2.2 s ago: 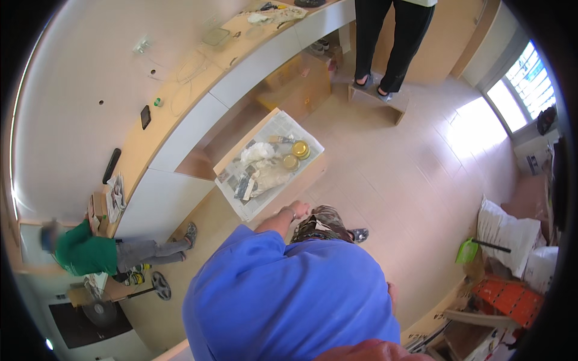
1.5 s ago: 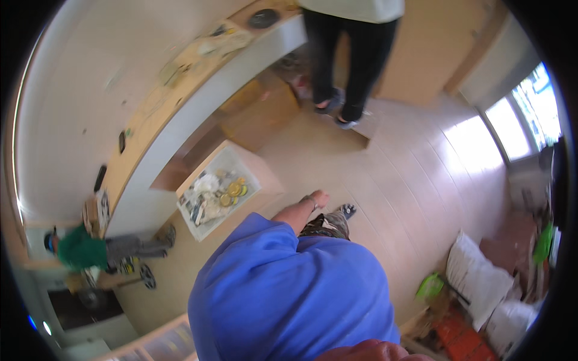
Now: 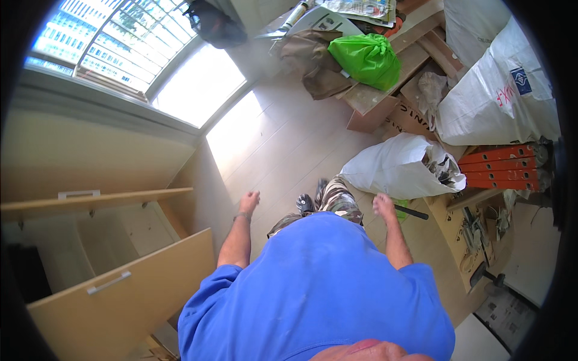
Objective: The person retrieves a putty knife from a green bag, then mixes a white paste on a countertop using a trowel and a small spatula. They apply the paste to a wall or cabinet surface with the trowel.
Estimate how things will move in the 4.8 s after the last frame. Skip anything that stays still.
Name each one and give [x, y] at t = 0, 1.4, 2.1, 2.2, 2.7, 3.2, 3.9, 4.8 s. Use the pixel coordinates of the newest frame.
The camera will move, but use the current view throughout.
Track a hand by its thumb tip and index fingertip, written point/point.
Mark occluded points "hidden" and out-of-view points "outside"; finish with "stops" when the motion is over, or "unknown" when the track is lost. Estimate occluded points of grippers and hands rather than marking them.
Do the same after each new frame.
green bag: [366, 60] [431, 153] [412, 190] [408, 165] [379, 76] [376, 77] [374, 78] [376, 68]
folded newspaper: [359, 9] [359, 9] [359, 9] [359, 9] [359, 9] outside outside outside
left hand: [258, 192]/[258, 195] [385, 105]/[385, 112] [405, 159]/[403, 175] [396, 138]/[396, 153] [354, 26]/[356, 9] [354, 7]/outside outside [350, 13]/[357, 0]
right hand: [376, 197]/[375, 195] [435, 182]/[443, 177] [421, 220]/[425, 212] [424, 195]/[426, 187] [402, 94]/[402, 92] [394, 93]/[397, 93] [392, 94]/[396, 93] [386, 91]/[400, 93]

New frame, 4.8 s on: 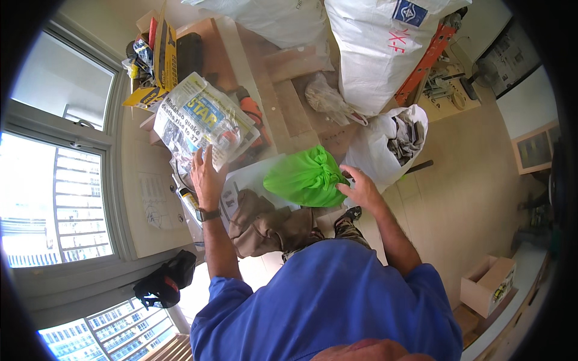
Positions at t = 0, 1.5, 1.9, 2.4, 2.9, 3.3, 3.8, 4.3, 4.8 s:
folded newspaper: [203, 124] [227, 119] [227, 119] [227, 119] [227, 119] hidden hidden hidden hidden
left hand: [225, 165]/[209, 146] [374, 220]/[371, 215] [387, 213]/[385, 212] [439, 158]/[433, 159] [439, 153]/[436, 153] [463, 49]/[462, 42] [458, 6]/outside [443, 0]/outside [443, 0]/outside
right hand: [339, 186]/[343, 166] [424, 261]/[421, 262] [455, 240]/[451, 240] [475, 214]/[473, 215] [486, 181]/[485, 182] [488, 137]/[486, 139] [478, 104]/[476, 106] [460, 74]/[459, 75] [440, 32]/[437, 29]

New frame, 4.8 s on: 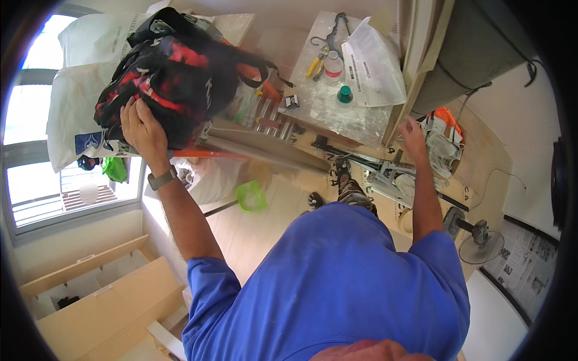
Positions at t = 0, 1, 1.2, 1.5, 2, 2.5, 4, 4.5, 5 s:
stack of white printed papers: [373, 67] [370, 65] [369, 42] [382, 21] [365, 16] [378, 71] stops
left hand: [141, 102]/[140, 97] [136, 112]/[127, 110] [134, 114]/[127, 113] [135, 114]/[127, 113] [142, 114]/[131, 113] [149, 105]/[145, 102] [214, 304]/[218, 302] [185, 298]/[190, 297] [157, 291]/[161, 290]
right hand: [400, 126]/[406, 117] [389, 75]/[393, 76] [384, 46]/[387, 48] [383, 12]/[387, 14] [380, 42]/[373, 26] [373, 80]/[371, 70] [190, 249]/[193, 247] [157, 248]/[160, 245] [147, 244]/[151, 241]

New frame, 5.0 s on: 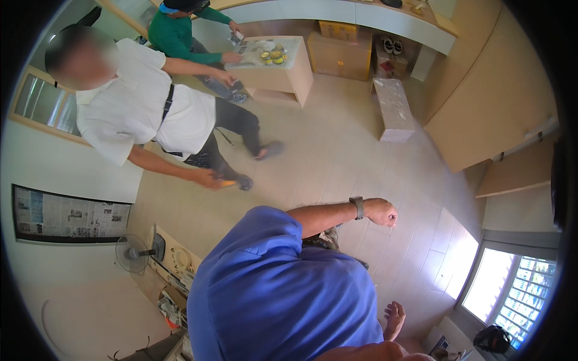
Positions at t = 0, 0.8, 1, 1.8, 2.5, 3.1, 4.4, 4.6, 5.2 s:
left hand: [393, 226]/[392, 221] [424, 272]/[421, 266] [429, 279]/[426, 274] [457, 317]/[455, 313] outside/[428, 360] outside stops
right hand: [395, 304]/[393, 302] [423, 310]/[421, 307] [421, 318]/[416, 318] [402, 355]/[400, 350] outside outside outside outside outside

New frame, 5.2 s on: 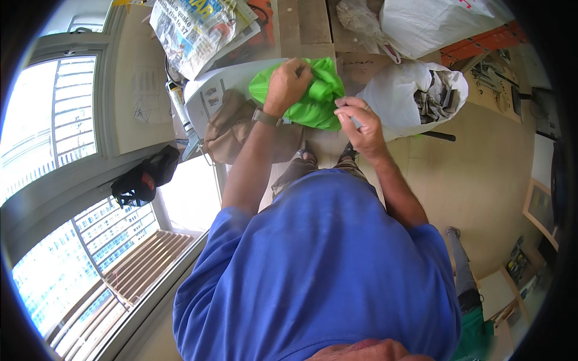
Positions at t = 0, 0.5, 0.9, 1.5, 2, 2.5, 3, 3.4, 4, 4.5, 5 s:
green bag: [305, 94] [310, 93] [307, 95] [286, 101] [284, 119] [280, 116] [281, 118] [270, 122] [278, 123] [289, 121] [280, 123]
left hand: [312, 74]/[308, 70] [314, 82]/[308, 75] [298, 72]/[292, 65] [234, 87]/[236, 86] [215, 124]/[224, 109] [203, 122]/[218, 113] [211, 116]/[228, 109] [208, 127]/[225, 122] [218, 119]/[237, 115] [233, 128]/[252, 124] [222, 120]/[241, 117]
right hand: [342, 112]/[340, 106] [344, 93]/[346, 80] [325, 83]/[319, 69] [364, 121]/[361, 112] [363, 132]/[358, 125] [360, 133]/[355, 128] [306, 147]/[293, 142] [292, 138]/[287, 134] [298, 140]/[289, 135] [278, 129]/[282, 126] [296, 121]/[299, 119]

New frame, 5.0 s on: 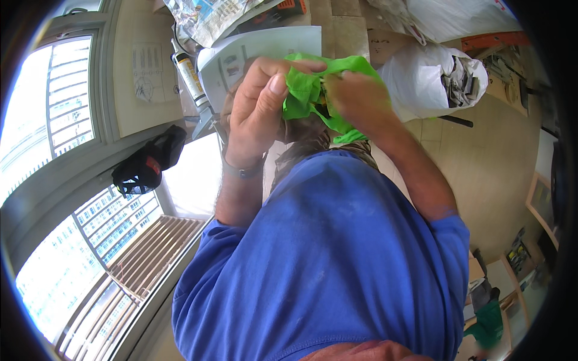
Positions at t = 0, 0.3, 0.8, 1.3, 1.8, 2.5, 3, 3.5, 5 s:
green bag: [334, 92] [337, 100] [349, 104] [343, 96] [333, 95] [333, 100] [333, 98] [330, 104] [304, 84]
wide metal putty knife: hidden [352, 89] [435, 88] [373, 163] [369, 156] [385, 143] [387, 145] [413, 156] [305, 14]
left hand: [277, 79]/[300, 78] [273, 72]/[297, 66] [278, 71]/[305, 68] [292, 114]/[304, 115] [346, 133]/[348, 138] [325, 131]/[329, 136] [327, 135]/[329, 135] [276, 116]/[287, 116] [238, 89]/[256, 85]
right hand: [337, 94]/[339, 91] [384, 93]/[381, 83] [474, 97]/[462, 75] [345, 118]/[347, 122] [325, 119]/[327, 106] [328, 128]/[337, 122] [330, 127]/[334, 122] [369, 116]/[371, 115] [389, 18]/[385, 22]

